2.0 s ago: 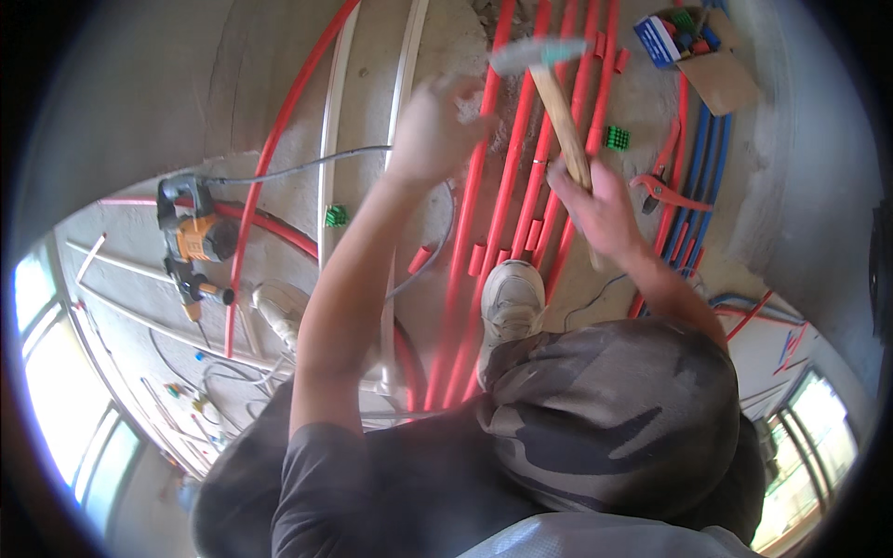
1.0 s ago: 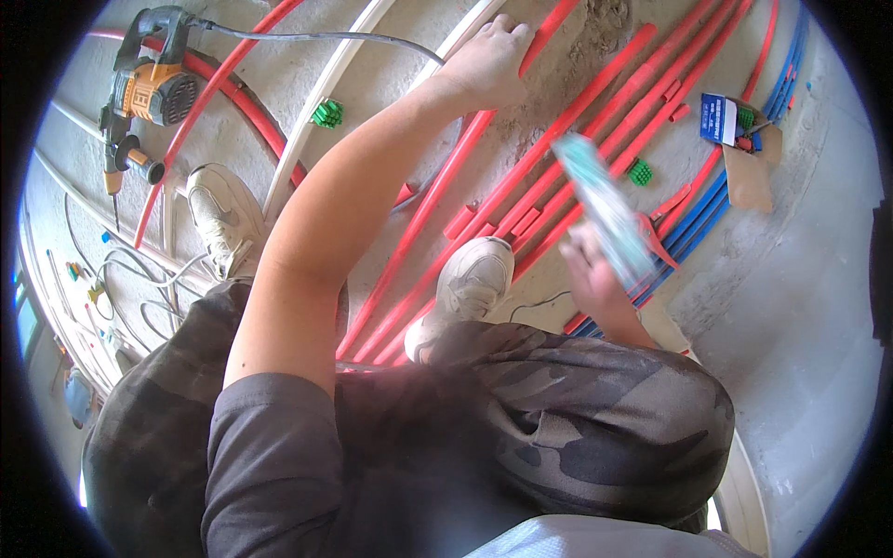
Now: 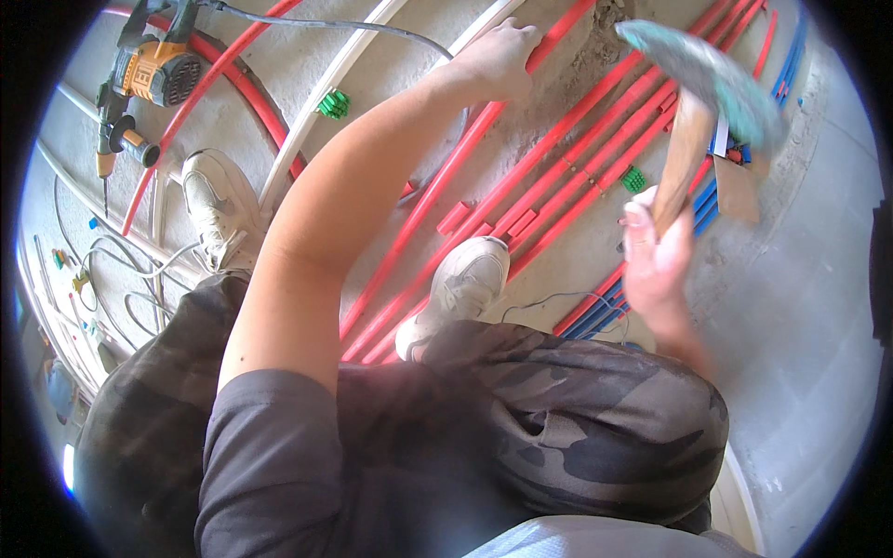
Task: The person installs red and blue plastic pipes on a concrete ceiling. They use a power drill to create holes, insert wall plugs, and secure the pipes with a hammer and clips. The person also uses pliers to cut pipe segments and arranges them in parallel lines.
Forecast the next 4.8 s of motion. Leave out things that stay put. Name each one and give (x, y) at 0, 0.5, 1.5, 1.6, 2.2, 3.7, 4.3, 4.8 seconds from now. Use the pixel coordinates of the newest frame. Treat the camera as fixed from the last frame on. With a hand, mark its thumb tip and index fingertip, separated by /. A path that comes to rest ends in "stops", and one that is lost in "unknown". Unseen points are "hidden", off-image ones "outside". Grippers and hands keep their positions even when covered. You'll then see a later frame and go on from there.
wooden-handled hammer: (689, 133) (560, 153) (652, 142) (619, 151) (601, 139) (577, 154) (611, 197) (616, 209)
long red plastic pipe: (452, 167) (452, 164) (454, 165) (460, 162) (461, 159) (456, 165) (474, 148) (479, 141)
left hand: (521, 84)/(529, 51) (519, 73)/(530, 49) (523, 80)/(532, 52) (527, 78)/(535, 52) (522, 84)/(533, 50) (517, 86)/(529, 46) (519, 92)/(538, 52) (529, 87)/(538, 67)
right hand: (626, 204)/(635, 209) (579, 206)/(598, 206) (597, 209)/(615, 213) (585, 215)/(604, 217) (579, 202)/(595, 212) (574, 216)/(589, 220) (601, 243)/(612, 245) (535, 175)/(539, 145)

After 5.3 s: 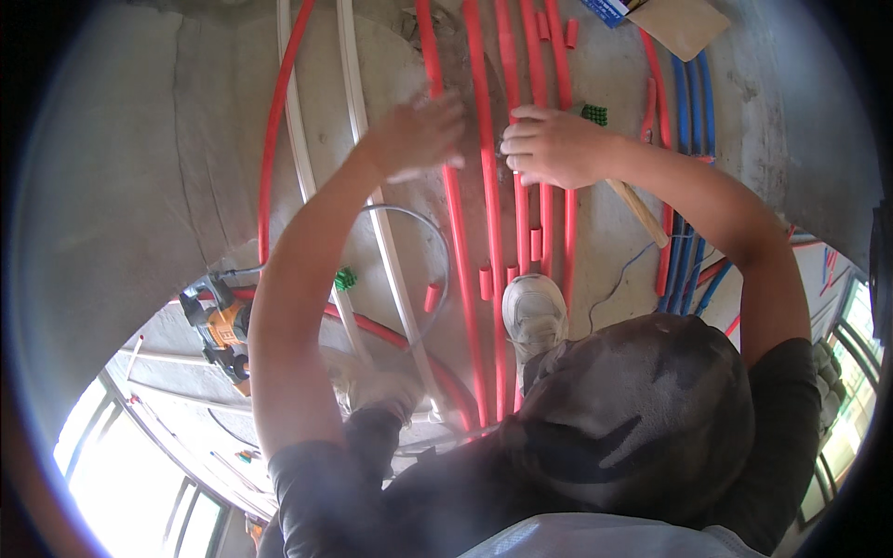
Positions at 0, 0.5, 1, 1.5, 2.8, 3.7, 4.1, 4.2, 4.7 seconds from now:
long red plastic pipe: (456, 223) (448, 191) (421, 170) (415, 169) (370, 110) stops
handful of concrete fragments: (441, 25) (441, 25) (441, 25) (418, 42) (456, 99) (438, 97) (481, 144) (479, 149) (459, 150)
left hand: (460, 157)/(459, 125) (451, 132)/(443, 116) (398, 65)/(390, 47) (401, 64)/(389, 35) (436, 85)/(449, 86) (417, 82)/(439, 75) (469, 117)/(485, 114) (471, 124)/(489, 120) (446, 130)/(463, 118)
right hand: (525, 171)/(527, 158) (487, 133)/(487, 117) (427, 42)/(402, 23) (436, 42)/(416, 41) (463, 60)/(430, 43) (448, 75)/(425, 60) (443, 44)/(420, 36) (453, 37)/(434, 26) (448, 63)/(439, 58)

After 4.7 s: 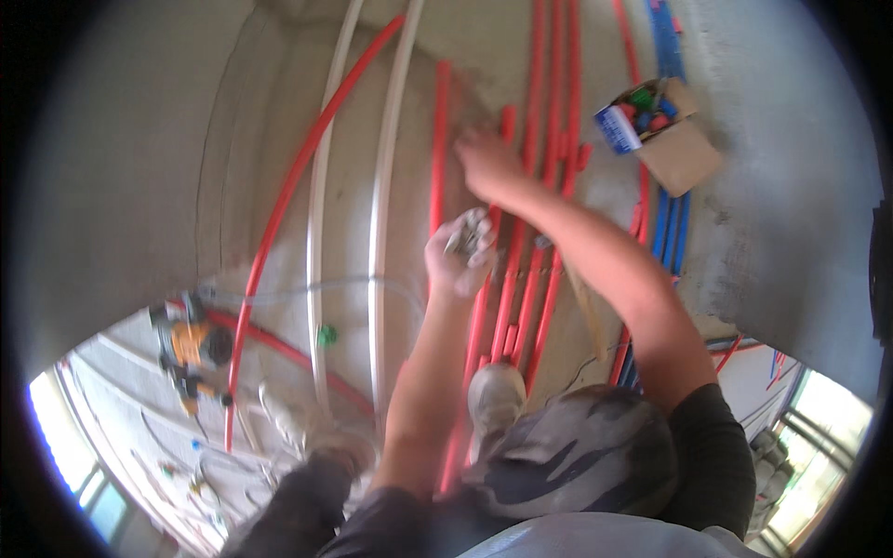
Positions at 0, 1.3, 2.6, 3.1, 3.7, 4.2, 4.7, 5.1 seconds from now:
handful of concrete fragments: (469, 241) (478, 239) (491, 234) (499, 228) (486, 233) (485, 246) (485, 253) (480, 270)
left hand: (460, 219)/(479, 212) (470, 219)/(489, 216) (482, 207)/(500, 210) (485, 206)/(498, 209) (473, 211)/(495, 208) (466, 215)/(486, 207) (469, 233)/(498, 229) (465, 251)/(492, 245)
right hand: (475, 153)/(467, 145) (490, 168)/(476, 150) (508, 149)/(492, 137) (507, 155)/(491, 145) (491, 163)/(489, 159) (469, 253)/(468, 237) (498, 165)/(493, 161) (494, 180)/(493, 179)

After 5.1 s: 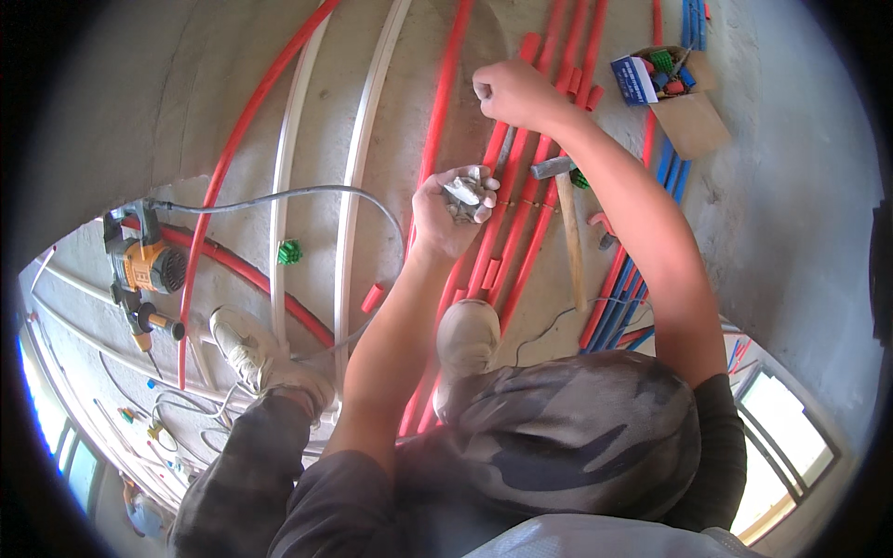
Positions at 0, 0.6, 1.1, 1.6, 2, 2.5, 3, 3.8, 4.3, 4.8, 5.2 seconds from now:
handful of concrete fragments: (467, 194) (472, 195) (473, 199) (474, 200) (472, 199) (472, 196) (469, 201) (474, 197) (464, 208) (476, 200) (470, 243)
left hand: (454, 171)/(485, 169) (456, 173)/(488, 170) (460, 174)/(490, 172) (460, 174)/(490, 174) (458, 174)/(489, 174) (462, 175)/(490, 175) (458, 174)/(488, 176) (459, 171)/(491, 172) (455, 175)/(478, 170) (462, 176)/(491, 178) (458, 219)/(487, 220)
right hand: (497, 102)/(496, 101) (489, 102)/(489, 84) (496, 94)/(490, 81) (490, 107)/(492, 81) (485, 116)/(483, 92) (493, 122)/(493, 117) (485, 119)/(482, 115) (492, 113)/(487, 112) (479, 193)/(466, 184) (503, 113)/(495, 103) (476, 156)/(487, 117)

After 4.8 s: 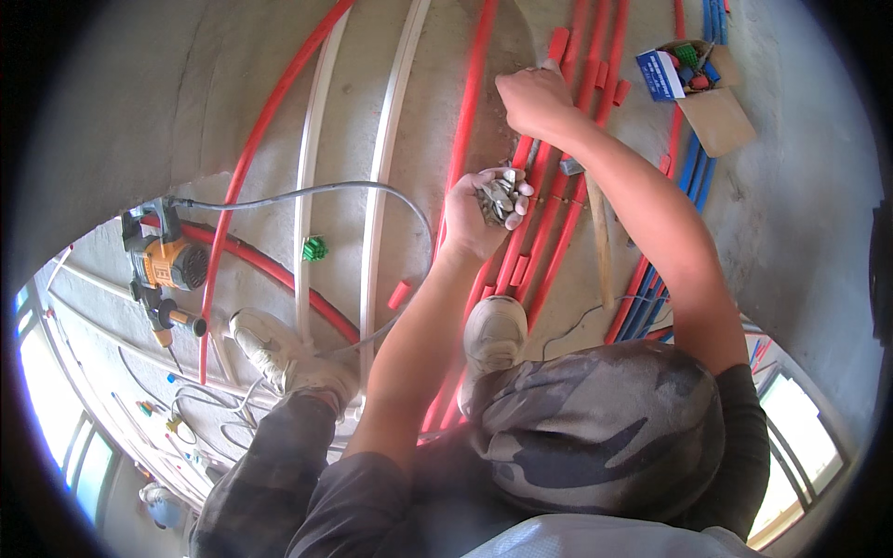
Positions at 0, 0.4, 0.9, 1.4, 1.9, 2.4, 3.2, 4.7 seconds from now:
handful of concrete fragments: (501, 197) (495, 240) (499, 241) (496, 239) (491, 237) (489, 237) (491, 237) (492, 195)
left hand: (486, 172)/(516, 174) (483, 216)/(512, 216) (487, 216)/(514, 218) (485, 214)/(514, 216) (480, 212)/(509, 216) (478, 211)/(508, 214) (479, 210)/(510, 216) (480, 159)/(503, 153)
right hand: (525, 108)/(516, 98) (499, 151)/(509, 112) (519, 181)/(530, 186) (500, 125)/(504, 89) (490, 162)/(495, 107) (492, 130)/(492, 102) (498, 131)/(497, 112) (498, 189)/(488, 171)

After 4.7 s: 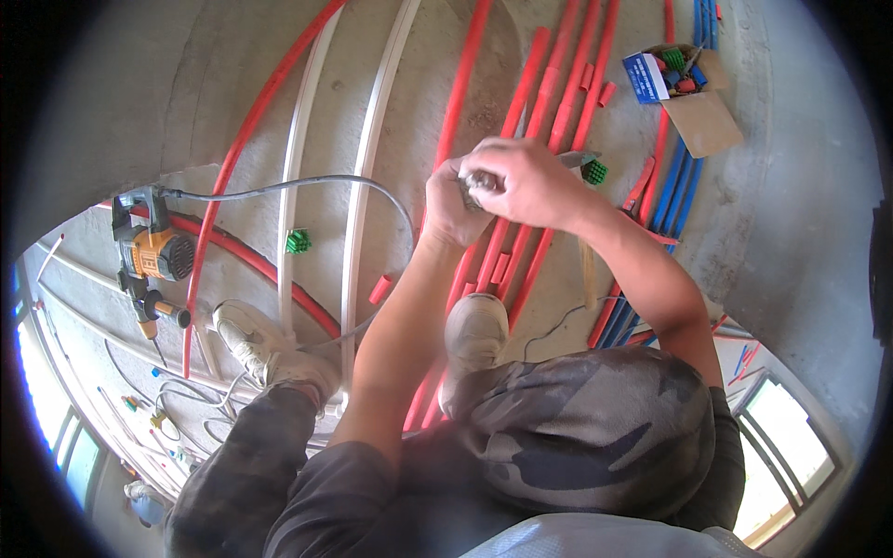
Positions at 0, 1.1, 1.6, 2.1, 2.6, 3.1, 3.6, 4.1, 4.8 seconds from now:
handful of concrete fragments: (474, 191) (479, 184) (479, 187) (480, 184) (478, 189) (482, 187) (469, 191) (440, 189) hidden
left hand: (463, 156)/(486, 150) (467, 161)/(496, 163) (468, 161)/(497, 163) (467, 159)/(494, 162) (466, 161)/(490, 159) (470, 162)/(497, 164) (468, 166)/(491, 163) (419, 148)/(458, 158) unknown
right hand: (479, 184)/(470, 167) (497, 122)/(486, 102) (489, 125)/(485, 124) (484, 117)/(485, 113) (485, 158)/(485, 146) (495, 115)/(495, 119) (492, 186)/(492, 181) (517, 310)/(513, 302) outside

